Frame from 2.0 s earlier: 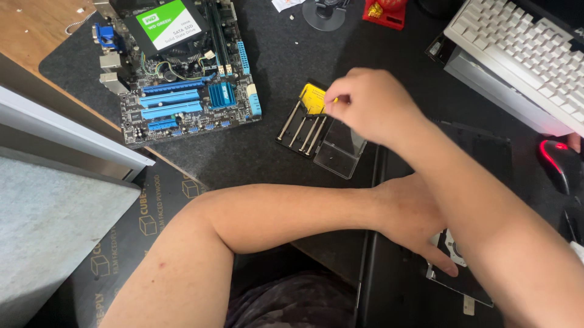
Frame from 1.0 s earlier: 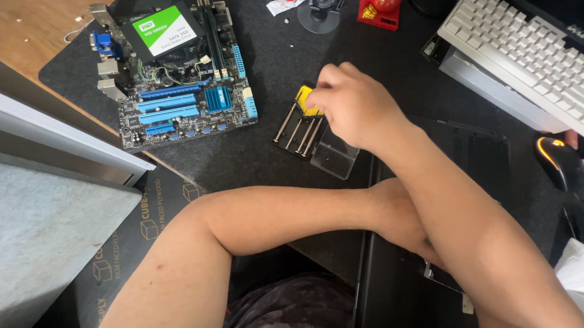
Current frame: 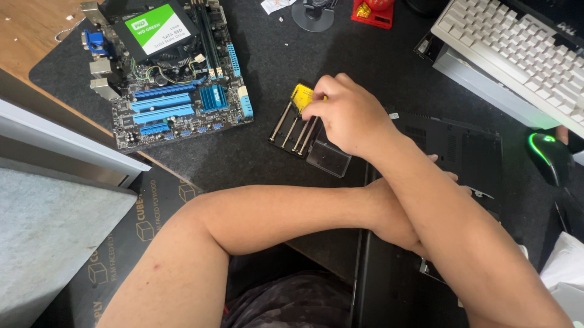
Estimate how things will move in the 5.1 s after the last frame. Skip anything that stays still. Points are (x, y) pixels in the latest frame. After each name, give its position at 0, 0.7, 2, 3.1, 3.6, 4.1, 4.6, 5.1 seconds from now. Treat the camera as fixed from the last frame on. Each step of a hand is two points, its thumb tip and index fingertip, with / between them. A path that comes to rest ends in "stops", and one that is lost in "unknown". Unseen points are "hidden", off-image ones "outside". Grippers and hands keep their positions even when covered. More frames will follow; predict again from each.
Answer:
black laptop: (433, 228) (433, 228) (435, 249) (390, 246) (391, 253) stops
silver metal drive cover: hidden hidden outside (575, 326) outside outside (556, 192) (544, 183)
left hand: (421, 245)/(436, 209) (451, 270)/(466, 225) (480, 152)/(443, 129) (452, 185)/(436, 157) (457, 187)/(439, 158) (457, 188)/(440, 156) (464, 187)/(443, 157) (465, 187)/(441, 161)
right hand: (321, 116)/(311, 122) (361, 109)/(344, 92) outside/(512, 319) outside outside outside outside outside

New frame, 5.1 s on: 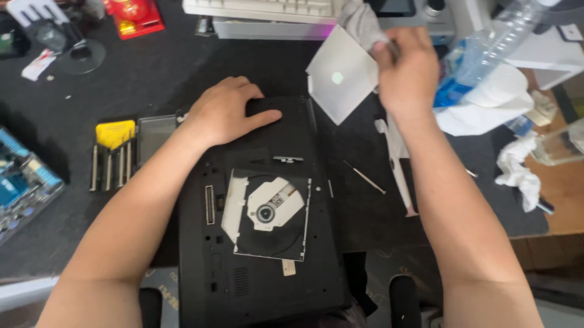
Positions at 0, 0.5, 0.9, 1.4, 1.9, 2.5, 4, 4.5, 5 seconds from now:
open optical drive tray: (266, 213) (266, 213) (266, 213) (259, 228) (268, 212) (274, 204) stops
silver metal drive cover: (339, 77) (346, 99) stops
grey cloth: (363, 26) (375, 45) (321, 143) (272, 213) (232, 229) (482, 199) (475, 205) stops
silver precision screwdriver: (471, 173) (471, 173) (471, 173) (471, 173) (471, 173) (471, 173) hidden hidden (310, 203)
left hand: (280, 118)/(262, 107) (278, 117)/(264, 105) (271, 118)/(271, 104) (276, 180)/(262, 177) (271, 171)/(253, 175) (261, 165)/(247, 170) (269, 175)/(259, 166) stops
right hand: (383, 50)/(388, 42) (411, 32)/(422, 34) (363, 159)/(342, 128) (283, 248)/(274, 232) (252, 268)/(239, 252) (487, 208)/(496, 191) (315, 195)/(313, 195) (313, 193)/(328, 213) (323, 207)/(330, 210)

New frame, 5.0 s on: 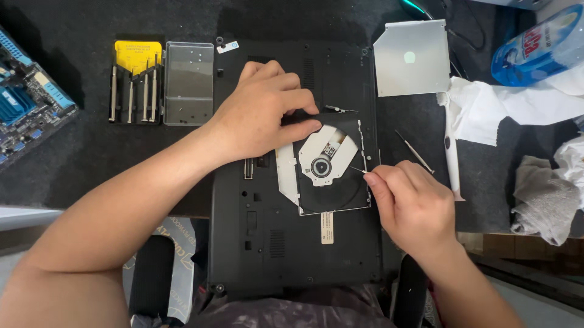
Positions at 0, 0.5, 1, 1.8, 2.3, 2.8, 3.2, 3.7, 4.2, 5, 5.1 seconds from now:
open optical drive tray: (322, 166) (321, 165) (324, 168) (322, 164) (321, 163) (322, 163) (326, 161) (320, 175) (314, 177) stops
silver precision screwdriver: (363, 171) (364, 174) (364, 172) (364, 169) (363, 168) (363, 170) (362, 170) (377, 175) (359, 184) stops
left hand: (321, 131)/(312, 123) (320, 130)/(313, 123) (320, 133)/(311, 124) (318, 130)/(309, 123) (313, 127)/(310, 120) (315, 124)/(312, 116) (322, 160)/(321, 157) (322, 201)/(337, 150) (311, 242)/(328, 161) (314, 243)/(324, 158) (313, 243)/(317, 160)
right hand: (375, 178)/(380, 182) (377, 184)/(380, 186) (393, 178)/(384, 195) (378, 181)/(376, 175) (373, 179)/(375, 177) (374, 181)/(377, 182) (372, 181)/(376, 183) (379, 182)/(380, 182) (368, 189)/(382, 198) (363, 190)/(376, 190) (369, 191)/(375, 190)

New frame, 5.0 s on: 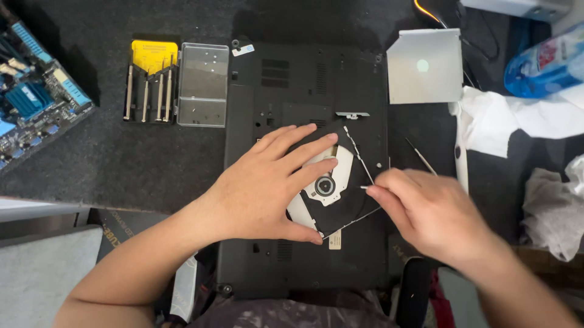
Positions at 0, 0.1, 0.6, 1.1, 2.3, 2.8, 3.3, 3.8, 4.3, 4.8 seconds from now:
silver precision screwdriver: (366, 188) (367, 189) (373, 194) hidden (357, 208) (357, 210) (356, 212) (352, 212) stops
left hand: (323, 249)/(338, 166) (322, 249)/(330, 167) (328, 250)/(332, 169) (326, 248)/(332, 169) (329, 247)/(332, 167) (328, 247)/(329, 166) (329, 250)/(330, 166) (322, 206)/(331, 167) (320, 184)/(298, 186) (314, 210)/(322, 167)
right hand: (374, 198)/(388, 199) (380, 200)/(386, 199) (388, 199)/(397, 205) (366, 194)/(393, 210) (366, 217)/(383, 226) (363, 215)/(377, 231) (365, 223)/(373, 228) (358, 228)/(368, 229) (364, 235)/(369, 237) (359, 233)/(366, 236)

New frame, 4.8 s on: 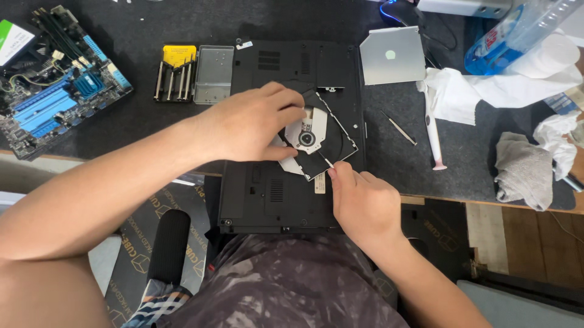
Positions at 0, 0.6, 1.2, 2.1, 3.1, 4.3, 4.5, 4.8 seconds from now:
silver precision screwdriver: (329, 164) (328, 162) (325, 166) (318, 160) (337, 149) hidden hidden (331, 152)
left hand: (296, 158)/(301, 123) (304, 161)/(288, 138) (300, 153)/(289, 151) (303, 150)/(288, 149) (300, 145)/(286, 146) (300, 152)/(280, 145) (302, 148)/(281, 144) (305, 150)/(284, 144)
right hand: (335, 177)/(344, 185) (335, 174)/(344, 186) (334, 178)/(342, 188) (322, 174)/(330, 186) (350, 158)/(353, 161) (335, 143)/(346, 157) (331, 147)/(341, 158) (341, 164)/(349, 169)

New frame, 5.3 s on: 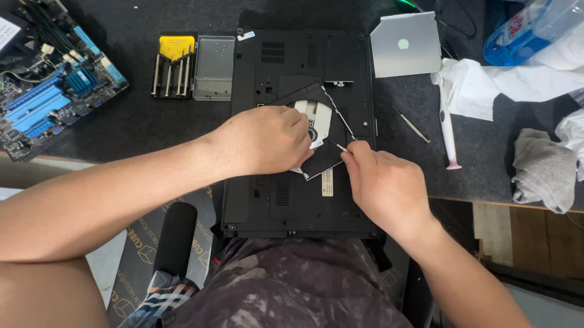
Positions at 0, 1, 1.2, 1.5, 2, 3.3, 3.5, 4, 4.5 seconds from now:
open optical drive tray: (312, 132) (313, 144) (316, 146) (316, 148) (315, 149) (310, 140) stops
silver precision screwdriver: (340, 148) (328, 170) (326, 172) (328, 171) hidden hidden (370, 127) (409, 101) (401, 106)
left hand: (311, 150)/(292, 143) (294, 177)/(304, 121) (298, 194)/(301, 125) (307, 199)/(293, 130) (306, 198)/(292, 130) (303, 180)/(299, 140) (301, 179)/(300, 140) (229, 87)/(226, 93) (215, 62)/(215, 61)
right hand: (352, 159)/(357, 161) (340, 178)/(339, 179) (340, 178)/(342, 182) (343, 172)/(352, 192) (342, 180)/(354, 200) (346, 150)/(343, 154) (363, 133)/(360, 136) (402, 99)/(405, 95) (396, 107)/(400, 101)

